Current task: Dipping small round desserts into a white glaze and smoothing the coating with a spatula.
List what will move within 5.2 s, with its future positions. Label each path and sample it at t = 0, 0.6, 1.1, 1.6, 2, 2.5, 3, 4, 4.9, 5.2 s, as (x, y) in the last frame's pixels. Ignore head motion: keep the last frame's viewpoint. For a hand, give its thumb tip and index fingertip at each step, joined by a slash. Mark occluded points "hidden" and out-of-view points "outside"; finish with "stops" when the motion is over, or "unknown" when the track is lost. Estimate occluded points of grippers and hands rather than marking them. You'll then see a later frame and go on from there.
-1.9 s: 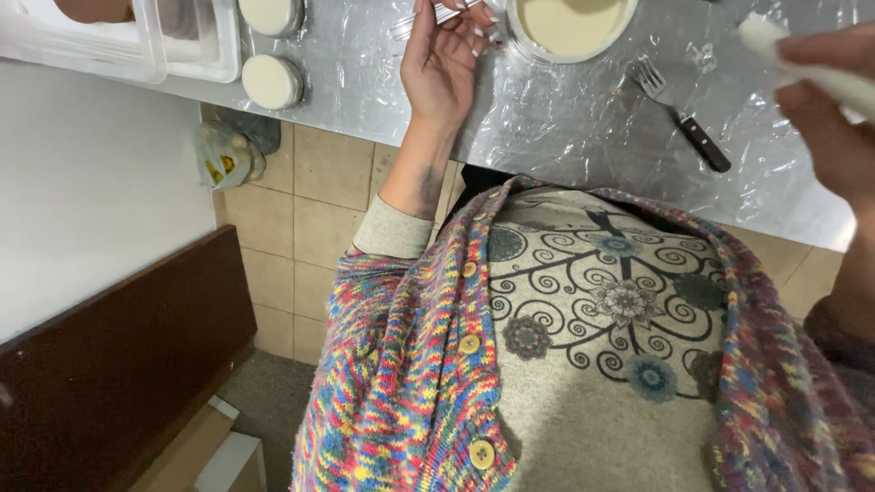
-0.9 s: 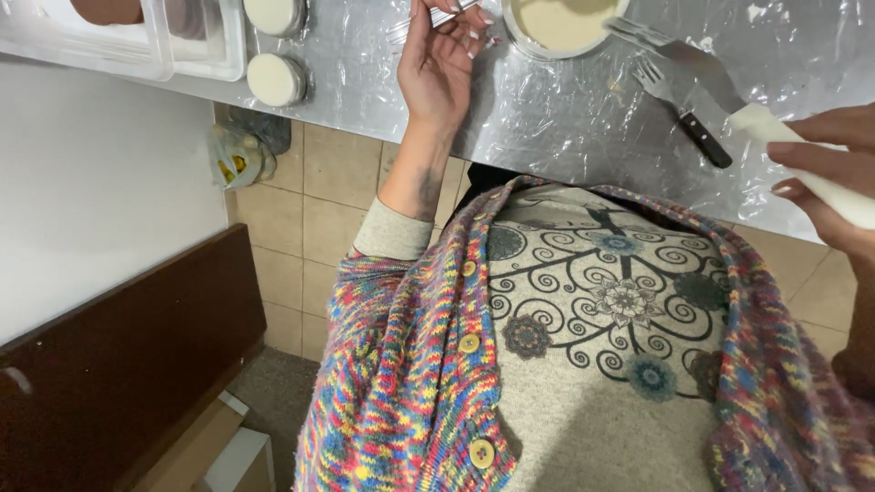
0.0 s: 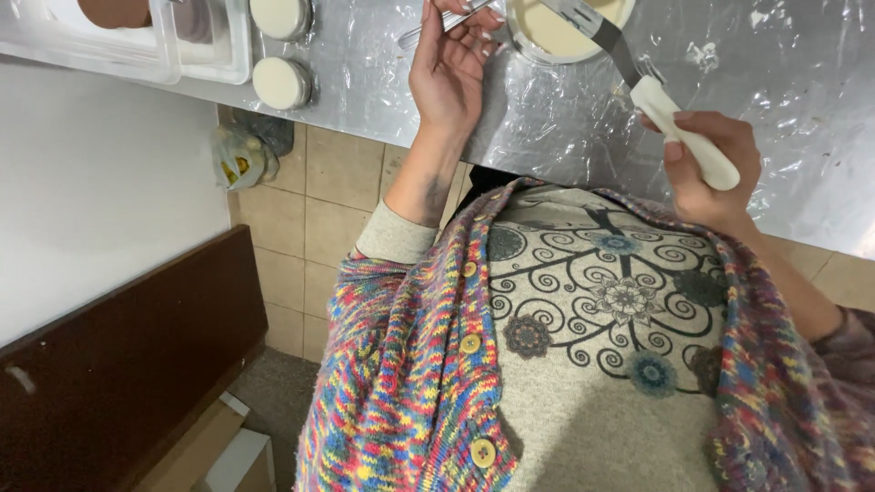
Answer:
white-handled offset spatula: (649, 94) (659, 85) (661, 80) (673, 72) (689, 61) hidden hidden (651, 93) (677, 87) (682, 85)
all-metal fork: (462, 14) (471, 12) (469, 18) (471, 21) (479, 25) (477, 25) (475, 19) (478, 17) (480, 35) (481, 33)
round white-glazed dessert: hidden hidden outside outside (562, 5) (564, 11) (566, 8) (568, 2) (559, 9) (559, 9)
left hand: (424, 10)/(457, 15) (419, 17)/(452, 21) (408, 29)/(441, 27) (407, 34)/(439, 35) (414, 34)/(449, 34) (423, 28)/(456, 34) (423, 22)/(456, 27) (421, 26)/(455, 27) (414, 44)/(448, 45) (412, 43)/(444, 45)
right hand: (670, 143)/(688, 126) (673, 144)/(688, 123) (674, 138)/(691, 117) (683, 135)/(703, 116) (724, 105)/(739, 81) unknown

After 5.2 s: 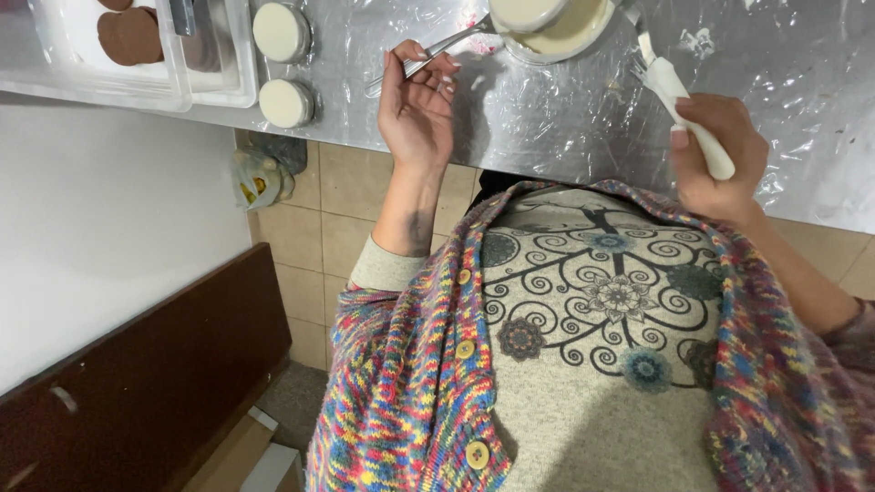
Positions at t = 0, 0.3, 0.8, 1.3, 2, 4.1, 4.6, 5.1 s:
white-handled offset spatula: (659, 74) (673, 53) (744, 38) (737, 76) (643, 89) hidden (760, 97) (655, 93)
left hand: (384, 57)/(416, 56) (384, 54)/(418, 52) (384, 51)/(418, 52) (389, 47)/(422, 46) (382, 52)/(416, 48) (388, 46)/(424, 51) (401, 48)/(438, 50) (406, 58)/(438, 49)
right hand: (675, 128)/(686, 111) (714, 80)/(725, 55) (824, 63)/(820, 44) (794, 126)/(798, 89) (661, 143)/(660, 129) unknown

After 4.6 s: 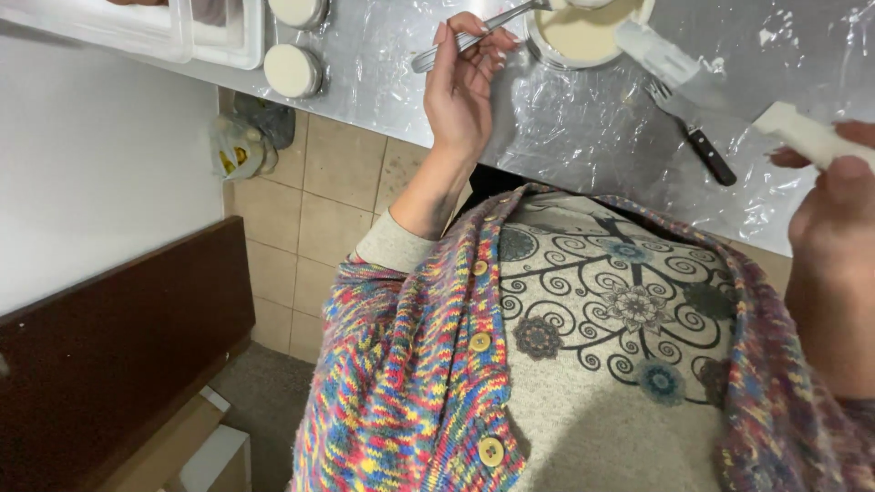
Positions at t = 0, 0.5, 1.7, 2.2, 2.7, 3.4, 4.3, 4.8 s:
white-handled offset spatula: (777, 120) (679, 107) (668, 93) (669, 93) (677, 98) (685, 107) (739, 71) (811, 59)
left hand: (441, 31)/(477, 38) (443, 42)/(478, 37) (452, 45)/(487, 40) (451, 45)/(485, 40) (445, 39)/(483, 41) stops
right hand: (856, 176)/(854, 141) (747, 138)/(729, 137) (723, 121)/(724, 115) (719, 132)/(725, 117) (725, 138)/(733, 123) (731, 150)/(743, 135) (803, 106)/(827, 92) (820, 128)/(833, 98)

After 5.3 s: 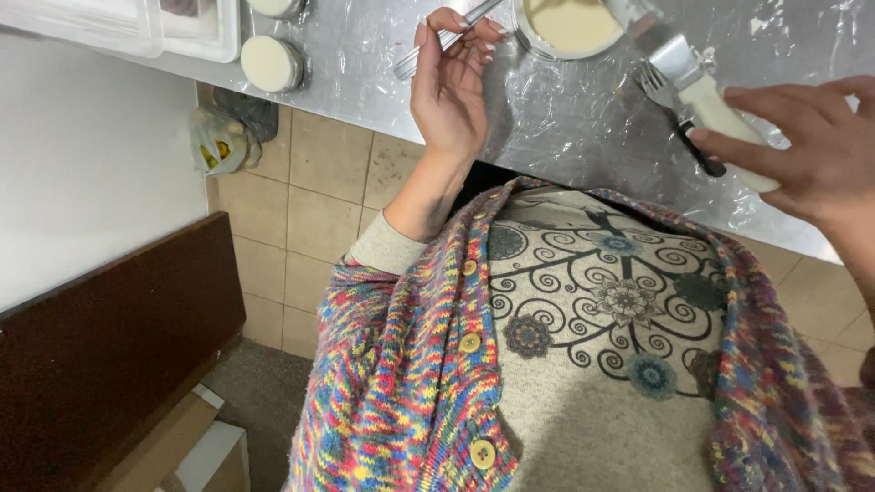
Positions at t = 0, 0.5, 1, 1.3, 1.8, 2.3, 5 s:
white-handled offset spatula: (700, 92) (724, 126) (716, 24) (753, 10) (791, 23) (704, 101) hidden
all-metal fork: (469, 19) (464, 23) (467, 23) (464, 25) (462, 25) (448, 24) (475, 34)
left hand: (420, 31)/(458, 33) (417, 39)/(451, 35) (416, 37)/(454, 37) (411, 40)/(449, 40) (408, 41)/(446, 40) (398, 38)/(434, 36) (424, 48)/(458, 49)
right hand: (771, 177)/(699, 141) (761, 190)/(728, 165) (791, 56)/(789, 36) (841, 30)/(780, 62) (832, 81)/(812, 58) (744, 179)/(740, 153) unknown

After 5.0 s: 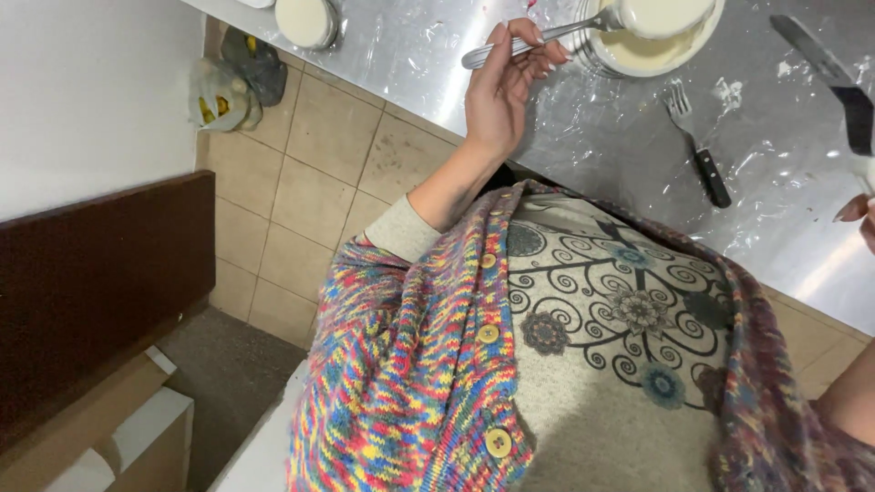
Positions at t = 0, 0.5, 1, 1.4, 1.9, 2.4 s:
white-handled offset spatula: hidden hidden hidden (645, 161) (595, 137) (580, 127)
all-metal fork: (550, 34) (550, 39) (532, 40) (474, 46) (481, 55) (477, 54)
round white-glazed dessert: (664, 10) (662, 10) (644, 19) hidden hidden hidden
left hand: (496, 38)/(530, 46) (499, 39)/(532, 47) (477, 44)/(514, 50) (440, 54)/(469, 51) (451, 65)/(477, 61) (448, 69)/(472, 64)

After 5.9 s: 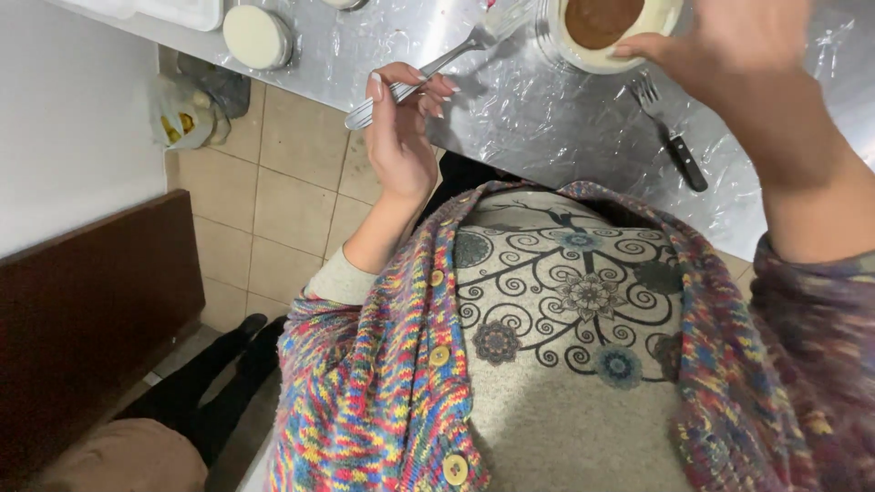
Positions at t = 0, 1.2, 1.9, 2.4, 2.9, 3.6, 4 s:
white-handled offset spatula: hidden (755, 113) (758, 53) (787, 36) (684, 29) (662, 35) (671, 29)
all-metal fork: (437, 64) (458, 16) (367, 83) (475, 45) (540, 47) (545, 50) (540, 55)
round brown dessert: (602, 16) (602, 16) (602, 16) (602, 16) (618, 32) (602, 43) (584, 51)
left hand: (371, 85)/(414, 81) (412, 4)/(442, 27) (307, 94)/(341, 98) (433, 44)/(461, 61) (529, 38)/(538, 55) (548, 43)/(546, 48) (550, 42)/(544, 48)

